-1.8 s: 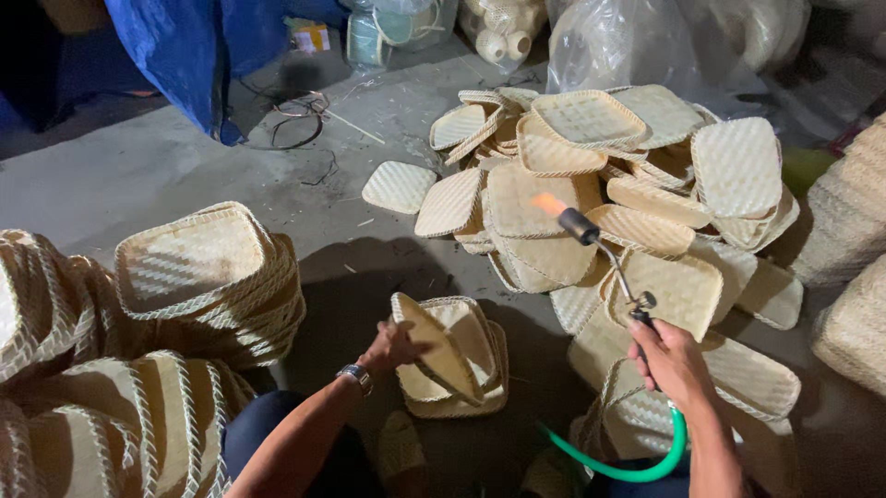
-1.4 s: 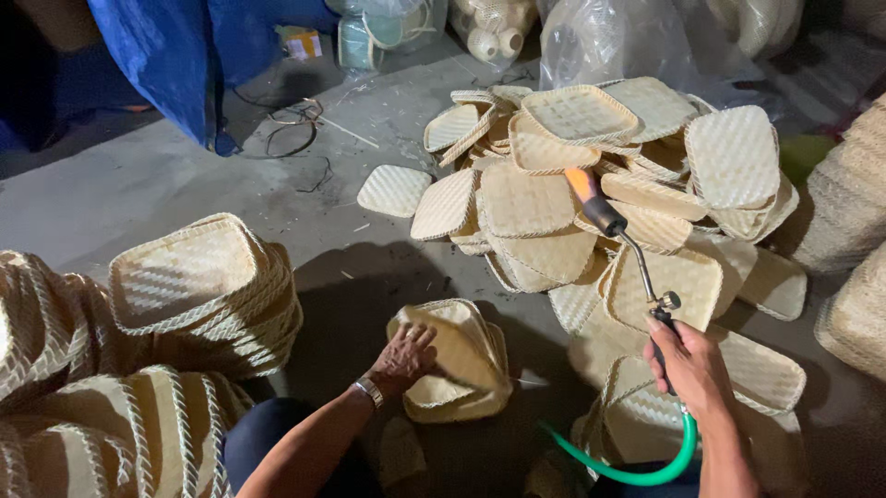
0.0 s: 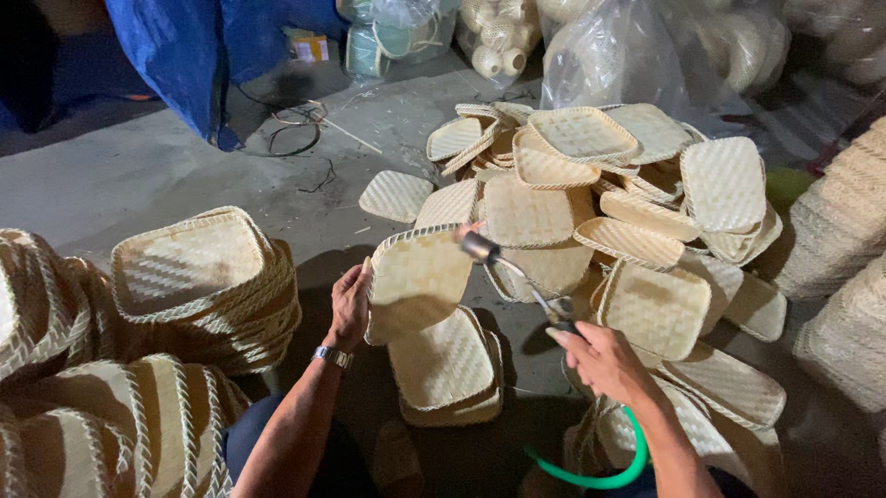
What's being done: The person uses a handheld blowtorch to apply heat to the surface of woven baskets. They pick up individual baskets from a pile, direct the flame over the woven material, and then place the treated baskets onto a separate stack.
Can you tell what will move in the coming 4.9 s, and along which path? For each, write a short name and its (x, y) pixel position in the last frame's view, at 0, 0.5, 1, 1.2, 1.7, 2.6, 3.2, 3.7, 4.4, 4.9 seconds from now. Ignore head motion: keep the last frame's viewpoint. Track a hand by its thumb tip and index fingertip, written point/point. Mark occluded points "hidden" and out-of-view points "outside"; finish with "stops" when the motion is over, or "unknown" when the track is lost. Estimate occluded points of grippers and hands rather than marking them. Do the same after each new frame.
gas blowtorch with green hose: (533, 288) (543, 284) (534, 323) (533, 301) (464, 323) (516, 315) (502, 282) (552, 277) (617, 270) (624, 276)
woven bamboo tray basket: (419, 282) (411, 262) (396, 238) (404, 248) (405, 255) (385, 230) (410, 264) (226, 205) (199, 248) (181, 253)
left hand: (367, 269)/(381, 270) (337, 263)/(349, 253) (320, 255)/(333, 244) (331, 255)/(343, 245) (347, 263)/(359, 252) (317, 252)/(330, 235) (354, 252)/(364, 243) (283, 235)/(294, 219) (258, 274)/(257, 267) (412, 370)/(402, 372)
right hand: (559, 336)/(571, 359) (571, 329)/(585, 354) (571, 370)/(587, 398) (559, 351)/(570, 380) (510, 365)/(524, 386) (549, 353)/(564, 378) (548, 333)/(554, 355) unknown

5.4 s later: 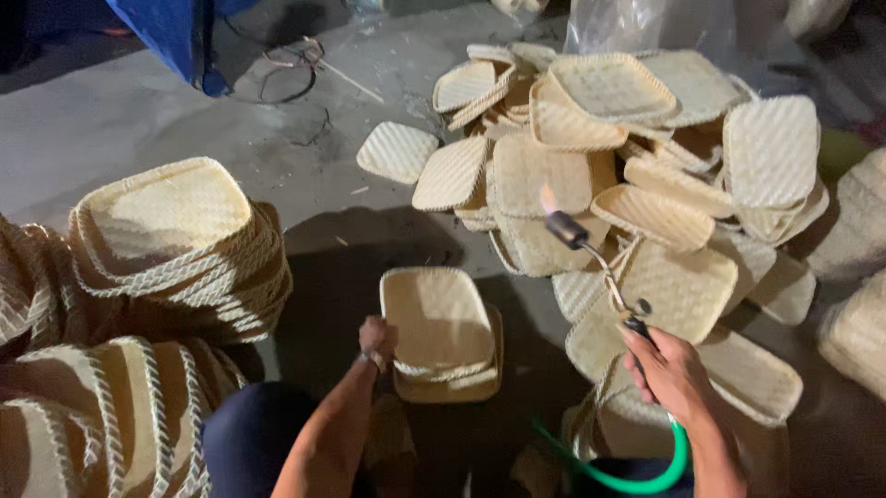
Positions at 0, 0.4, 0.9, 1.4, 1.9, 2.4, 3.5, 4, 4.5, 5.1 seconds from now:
gas blowtorch with green hose: (611, 279) (567, 306) (528, 282) (549, 280) (531, 313) (513, 324) (583, 246) (617, 248) (589, 263) (497, 326)
woven bamboo tray basket: (436, 321) (443, 281) (439, 293) (427, 271) (408, 236) (387, 215) (472, 290) (504, 345) (468, 346) (370, 233)
left hand: (395, 326)/(389, 327) (384, 284)/(380, 290) (382, 272)/(382, 274) (367, 269)/(369, 269) (369, 263)/(368, 251) (366, 261)/(360, 255) (452, 345)/(443, 333) (421, 296)/(390, 263) (399, 276)/(402, 282) (324, 240)/(337, 242)
right hand: (626, 334)/(625, 356) (584, 343)/(590, 364) (546, 324)/(562, 352) (568, 323)/(578, 348) (555, 360)/(564, 384) (539, 373)/(550, 394) (537, 310)/(549, 316) (579, 326)/(595, 323) (582, 328)/(586, 347) (525, 383)/(538, 384)

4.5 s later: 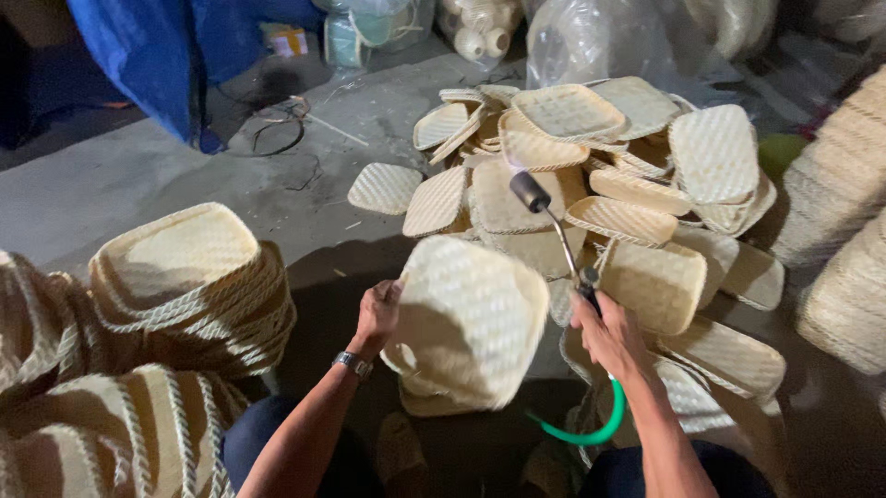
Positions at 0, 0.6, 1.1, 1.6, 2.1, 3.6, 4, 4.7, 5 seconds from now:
gas blowtorch with green hose: (566, 249) (492, 314) (520, 291) (529, 269) (538, 275) (504, 275) (471, 307) (497, 240) (543, 218)
woven bamboo tray basket: (465, 321) (379, 231) (385, 235) (406, 260) (431, 310) (426, 264) (414, 244) stops
left hand: (400, 283)/(403, 290) (329, 256)/(340, 258) (330, 256)/(338, 256) (349, 260)/(339, 243) (384, 293)/(389, 276) (375, 277)/(388, 279) (368, 270)/(382, 264) (356, 269)/(366, 255) (348, 269)/(358, 258)
right hand: (568, 306)/(574, 324) (522, 361)/(535, 364) (545, 338)/(565, 350) (548, 311)/(567, 331) (556, 312)/(563, 325) (540, 329)/(555, 352) (516, 349)/(534, 368) (543, 285)/(545, 299) (576, 261)/(590, 282)

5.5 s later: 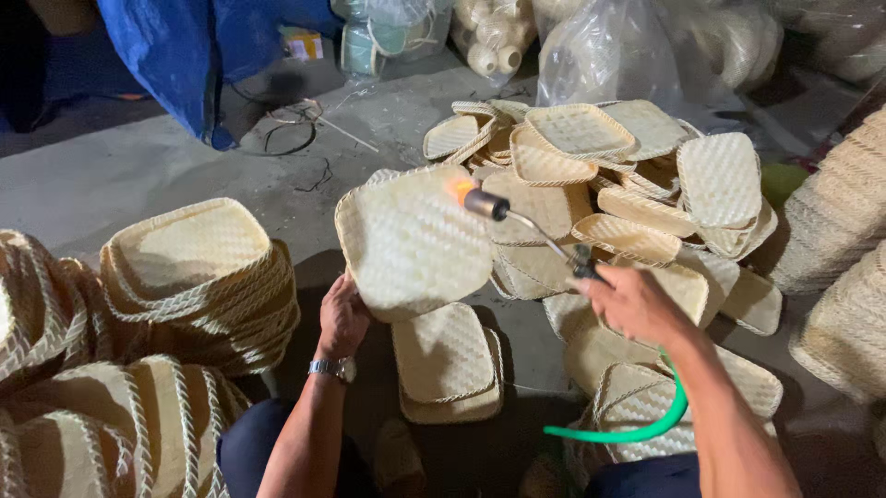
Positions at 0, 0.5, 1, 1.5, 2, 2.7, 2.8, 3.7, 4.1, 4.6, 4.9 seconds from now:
gas blowtorch with green hose: (545, 238) (567, 258) (497, 325) (493, 287) (552, 260) (554, 268) (554, 267) (525, 293) (526, 292) (501, 268) (484, 267)
woven bamboo tray basket: (414, 242) (398, 226) (379, 211) (404, 241) (245, 186) (181, 253) stops
woven bamboo tray basket: (443, 353) (443, 353) (443, 353) (443, 353) (443, 353) (451, 351) (449, 353) (442, 332) (420, 282) (424, 291) (424, 297)
left hand: (352, 274)/(361, 263) (339, 272)/(351, 259) (335, 268)/(344, 253) (365, 266)/(374, 255) (272, 247)/(278, 222) (416, 361)/(407, 356) (425, 385)/(416, 378) (403, 345)/(404, 345) (366, 296)/(372, 292) (371, 290)/(374, 285) (374, 293)/(374, 287)
right hand: (578, 287)/(593, 308) (607, 306)/(619, 328) (551, 369)/(560, 386) (546, 338)/(546, 352) (589, 314)/(585, 315) (576, 315)/(584, 335) (576, 316)/(585, 335) (549, 330)/(568, 354) (545, 322)/(562, 348) (523, 306)/(540, 330) (508, 302)/(526, 322)

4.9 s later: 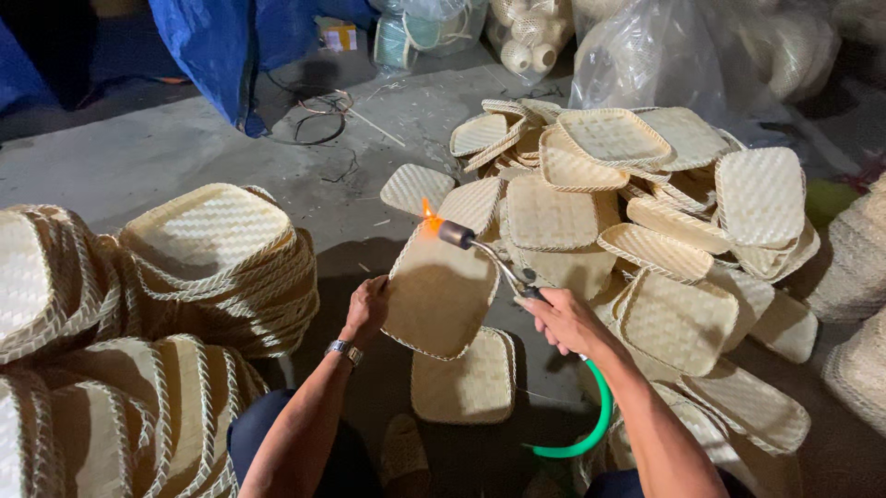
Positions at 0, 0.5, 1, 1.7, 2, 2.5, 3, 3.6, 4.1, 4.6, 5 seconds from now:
gas blowtorch with green hose: (501, 264) (537, 272) (530, 306) (534, 254) (559, 245) (580, 232) (563, 233) (481, 307) (501, 265) (480, 239) (475, 247)
woven bamboo tray basket: (439, 290) (431, 266) (417, 238) (432, 244) (453, 266) (485, 305) (463, 309) (374, 216) (380, 220) (404, 244) (411, 260)
left hand: (390, 283)/(390, 278) (380, 280)/(386, 269) (375, 270)/(374, 257) (399, 298)/(401, 286) (439, 341)/(435, 324) (406, 315)/(384, 290) (381, 281)/(382, 267) (320, 253)/(320, 246) (326, 254)/(324, 244) (346, 259)/(347, 250) (356, 264)/(346, 239)
right hand: (523, 301)/(540, 323) (555, 307)/(571, 333) (552, 344)/(571, 369) (518, 309)/(529, 326) (516, 300)/(528, 310) (558, 297)/(575, 303) (555, 295)/(562, 310) (511, 354)/(522, 349) (523, 314)/(538, 328) (504, 284)/(512, 299) (499, 294)/(510, 309)

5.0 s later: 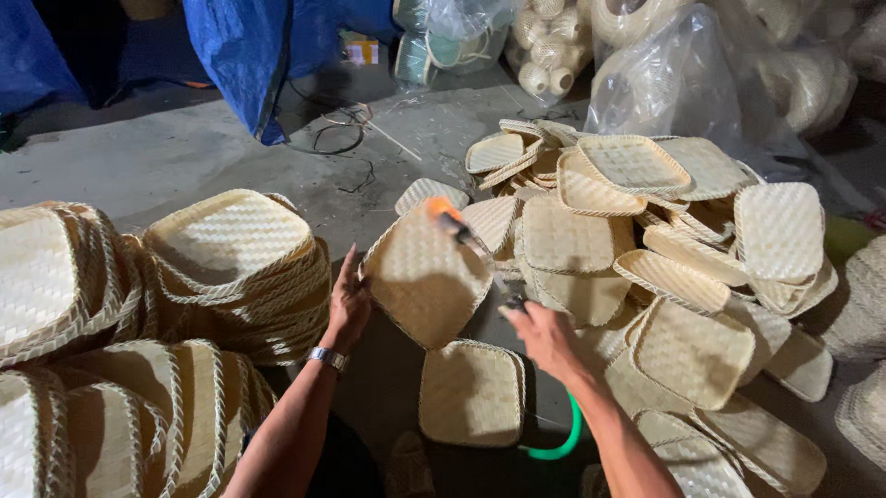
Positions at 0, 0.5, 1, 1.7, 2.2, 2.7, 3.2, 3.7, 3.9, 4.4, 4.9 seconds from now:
gas blowtorch with green hose: (490, 263) (531, 300) (498, 326) (506, 302) (534, 310) (483, 303) (509, 323) (505, 309) (479, 289) (507, 337) (551, 289)
woven bamboo tray basket: (428, 273) (420, 309) (415, 277) (399, 297) (399, 267) (416, 270) (392, 237) (404, 251) (415, 261) (394, 249) (365, 191)
left hand: (369, 272)/(360, 247) (390, 316)/(399, 287) (384, 289)/(381, 277) (351, 273)/(351, 277) (320, 259)/(330, 249) (334, 263)/(349, 256) (310, 258)/(323, 252) (335, 262)/(354, 250) (354, 265)/(374, 256) (332, 257)/(347, 242) (350, 244)/(354, 234)
right hand: (512, 312)/(522, 328) (552, 343)/(562, 366) (534, 373)/(547, 399) (543, 350)/(556, 379) (565, 363)/(577, 394) (525, 352)/(534, 377) (545, 375)/(554, 401) (538, 355)/(548, 382) (520, 340)/(532, 364) (547, 375)/(564, 400) (580, 348)/(581, 363)

